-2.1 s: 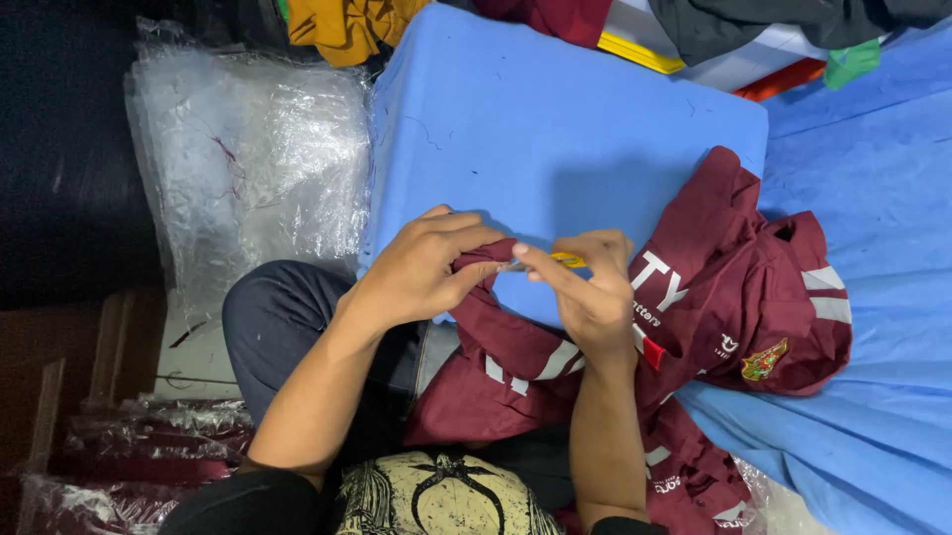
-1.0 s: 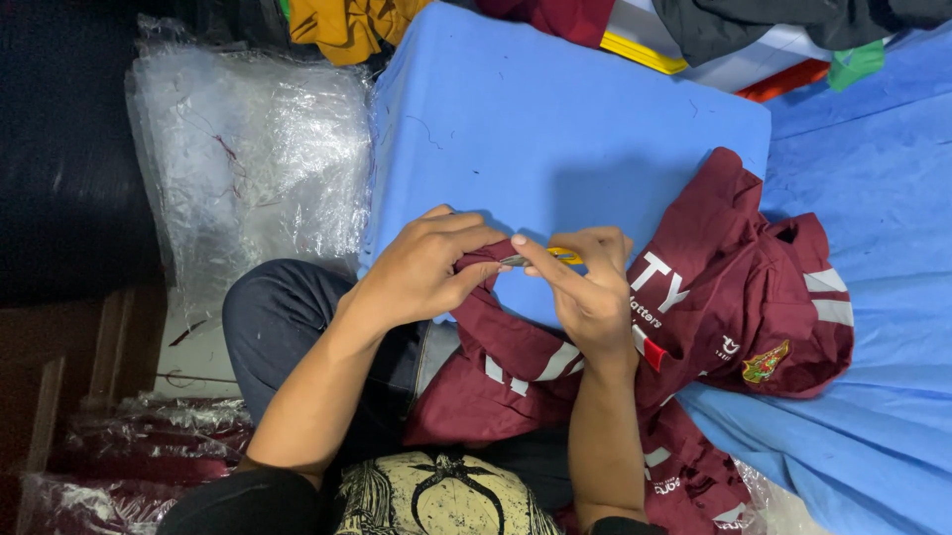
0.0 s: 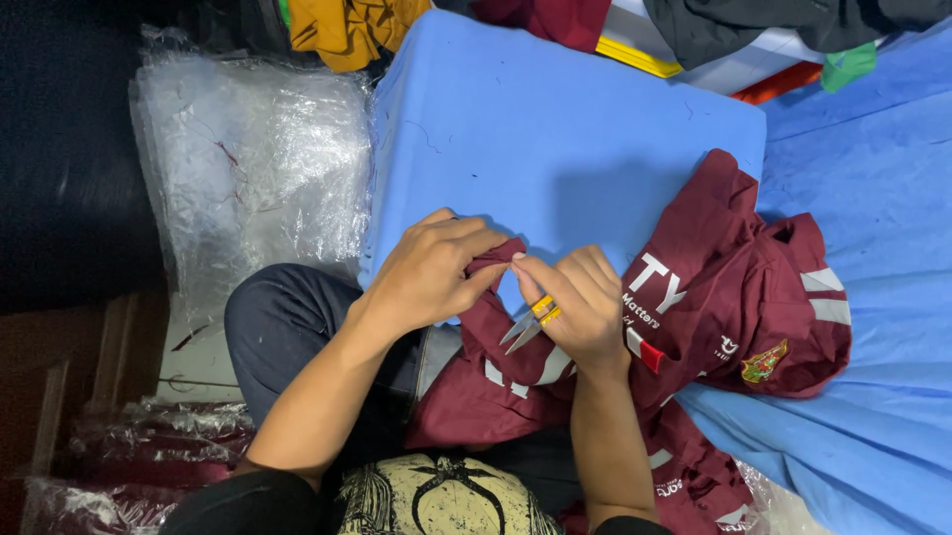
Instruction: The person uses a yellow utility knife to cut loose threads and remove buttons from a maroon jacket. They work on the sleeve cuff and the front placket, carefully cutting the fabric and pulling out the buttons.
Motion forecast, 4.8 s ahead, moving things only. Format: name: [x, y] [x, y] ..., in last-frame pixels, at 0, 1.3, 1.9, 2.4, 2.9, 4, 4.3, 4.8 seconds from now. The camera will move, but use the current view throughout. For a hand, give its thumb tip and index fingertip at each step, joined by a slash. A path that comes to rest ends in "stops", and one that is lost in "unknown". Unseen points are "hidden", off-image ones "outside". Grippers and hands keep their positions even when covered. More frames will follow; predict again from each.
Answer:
yellow thread snips: [538, 315] [542, 305] [555, 307] [565, 316] [560, 288] [576, 259] [582, 247] [572, 236]
right hand: [523, 263]/[518, 261] [525, 258]/[516, 255] [538, 256]/[526, 251] [551, 263]/[536, 289] [529, 246]/[527, 253] [558, 222]/[555, 215] [591, 242]/[577, 184] [550, 240]/[550, 211]

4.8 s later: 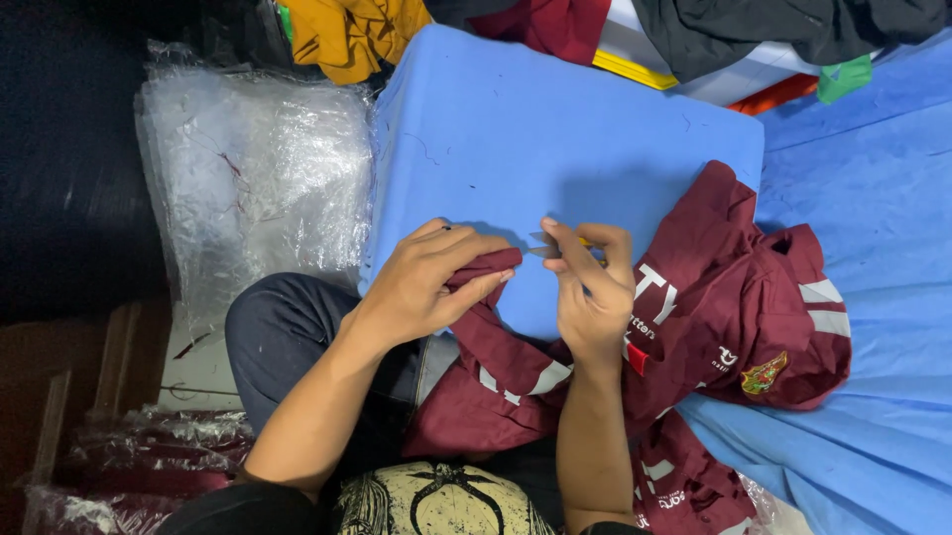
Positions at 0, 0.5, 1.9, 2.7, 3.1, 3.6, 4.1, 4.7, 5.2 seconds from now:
yellow thread snips: [570, 247] [558, 253] [554, 253] [547, 254] [546, 255] [551, 262] [557, 299] [574, 291] [531, 332]
left hand: [507, 271]/[517, 253] [500, 267]/[504, 255] [499, 265]/[505, 253] [498, 266]/[504, 254] [500, 266]/[507, 254] [506, 263]/[505, 244] [508, 276]/[504, 232] [490, 282]/[518, 247] [486, 309]/[511, 263]
right hand: [548, 251]/[547, 222] [538, 251]/[524, 236] [537, 252]/[522, 237] [539, 252]/[516, 242] [539, 252]/[515, 245] [517, 265]/[526, 227] [516, 264]/[531, 251] [563, 231]/[554, 224] [504, 294]/[491, 288]

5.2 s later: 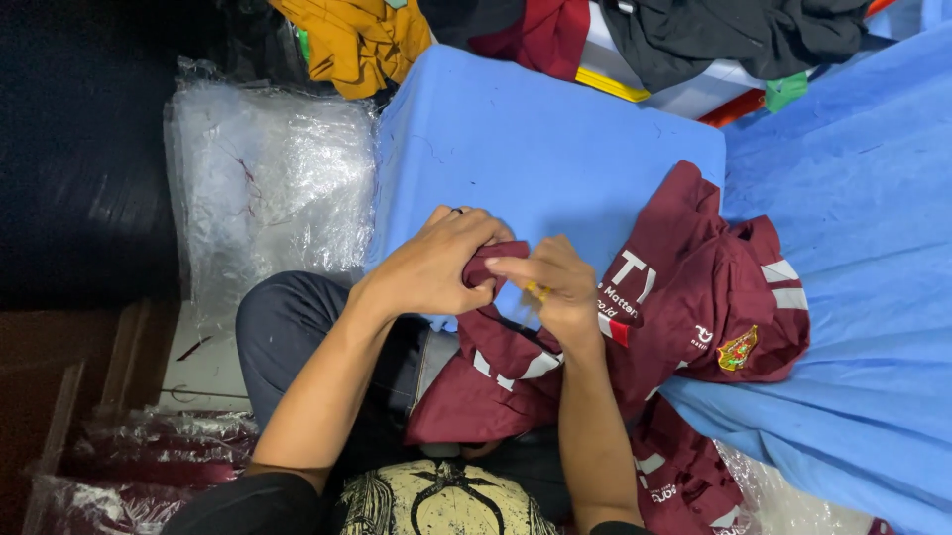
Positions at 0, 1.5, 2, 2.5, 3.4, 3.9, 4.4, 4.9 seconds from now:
maroon jacket: [649, 315] [654, 345] [652, 335] [644, 324] [654, 314] stops
yellow thread snips: [533, 294] [602, 281] [575, 293] [523, 248] [564, 201] stops
left hand: [490, 288]/[511, 247] [426, 285]/[504, 267] [480, 239]/[491, 205] [482, 230]/[472, 220] [464, 198]/[450, 235] [493, 222]/[466, 256] [482, 220]/[466, 254] [494, 236]/[474, 251]
right hand: [506, 272]/[494, 266] [558, 274]/[576, 295] [529, 265]/[541, 265] [476, 231]/[483, 208] [551, 206]/[567, 181] [482, 262]/[504, 269] [485, 252]/[496, 262] [498, 242]/[509, 264]

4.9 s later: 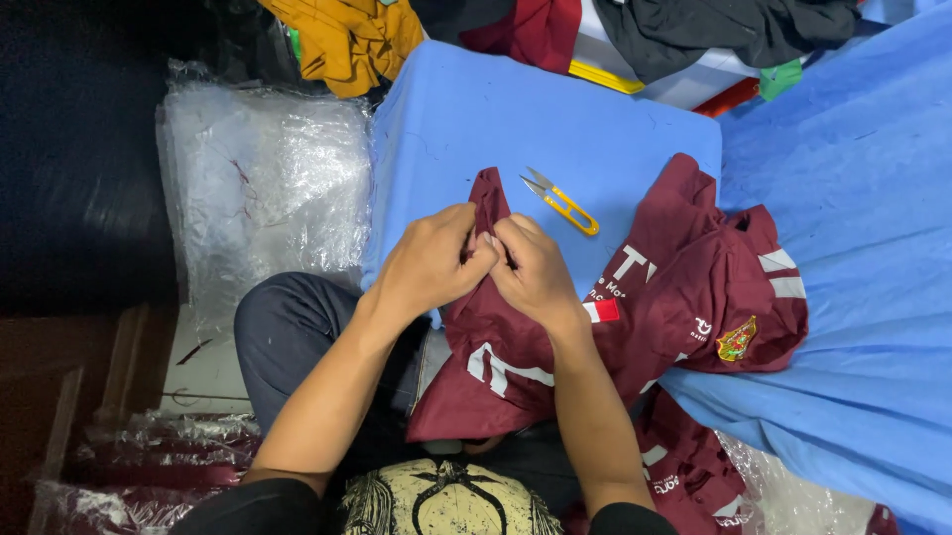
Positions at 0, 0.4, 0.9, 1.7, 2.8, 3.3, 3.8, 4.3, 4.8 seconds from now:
maroon jacket: [644, 312] [643, 310] [641, 307] [639, 310] [639, 313] [640, 315] [638, 316] [634, 321] [652, 345]
left hand: [488, 235]/[468, 250] [481, 229]/[474, 257] [477, 231]/[472, 265] [492, 228]/[476, 254] [477, 233]/[464, 262] [488, 241]/[474, 267] [465, 219]/[469, 238] [420, 187]/[442, 217] [315, 279]/[334, 315]
right hand: [492, 241]/[504, 263] [494, 242]/[500, 265] [490, 251]/[508, 280] [498, 238]/[494, 251] [508, 242]/[485, 225] [478, 256]/[472, 216] [509, 235]/[497, 218] [570, 212]/[543, 204] [589, 276]/[569, 293]

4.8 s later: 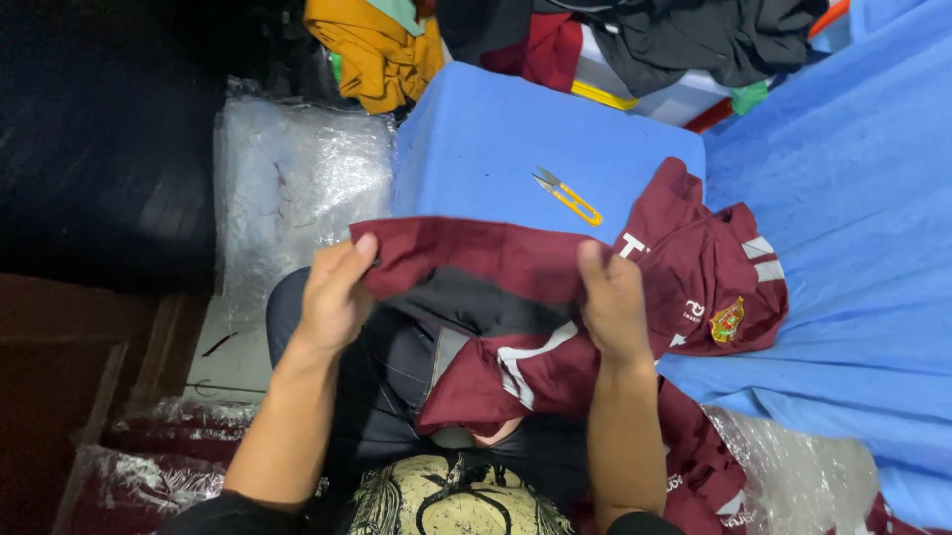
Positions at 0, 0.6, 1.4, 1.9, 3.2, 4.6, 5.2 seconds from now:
maroon jacket: [654, 300] [654, 296] [629, 290] [630, 288] [643, 273] [644, 246] [646, 251]
yellow thread snips: [570, 198] [570, 198] [570, 198] [570, 198] [558, 174] [554, 188] [553, 190]
left hand: [365, 239]/[379, 271] [412, 211]/[438, 231] [473, 268]/[483, 268] [427, 224]/[449, 229] [512, 195]/[504, 195] [506, 186]/[513, 205] [504, 188]/[511, 210]
right hand: [597, 252]/[579, 268] [614, 239]/[584, 246] [481, 272]/[485, 274] [525, 288]/[518, 277] [548, 176]/[550, 164] [535, 190]/[527, 178] [531, 193]/[526, 178]

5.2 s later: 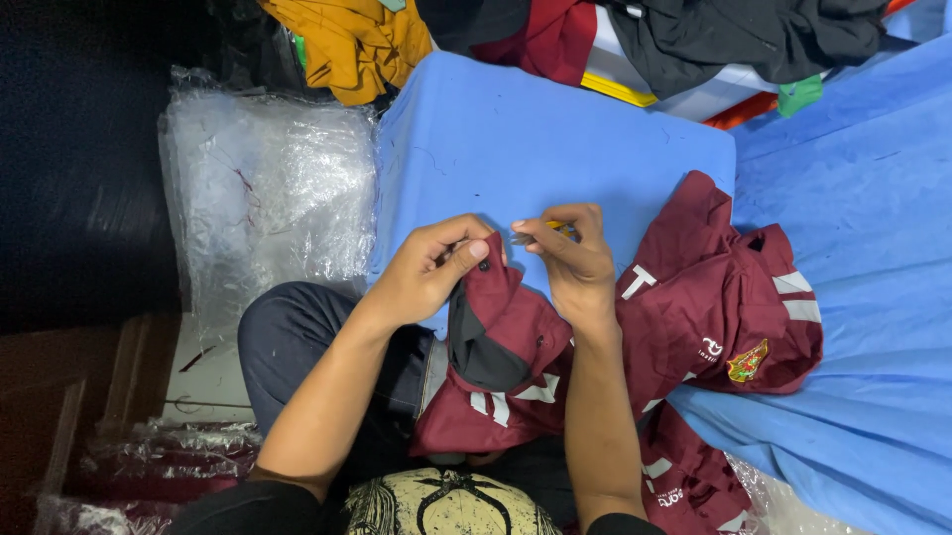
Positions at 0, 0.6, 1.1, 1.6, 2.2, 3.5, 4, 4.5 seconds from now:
yellow thread snips: [549, 229] [542, 233] [543, 234] [542, 235] [549, 233] [548, 231] [555, 241] [581, 245]
left hand: [487, 240]/[495, 265] [490, 239]/[502, 265] [492, 244]/[503, 270] [493, 247]/[501, 270] [494, 248]/[502, 271] [493, 240]/[504, 267] [489, 235]/[497, 255] [509, 251]/[509, 275]
right hand: [523, 232]/[516, 218] [519, 241]/[512, 228] [519, 243]/[512, 232] [521, 243]/[513, 236] [524, 238]/[515, 230] [525, 235]/[516, 227] [518, 258]/[532, 222] [545, 216]/[546, 222]

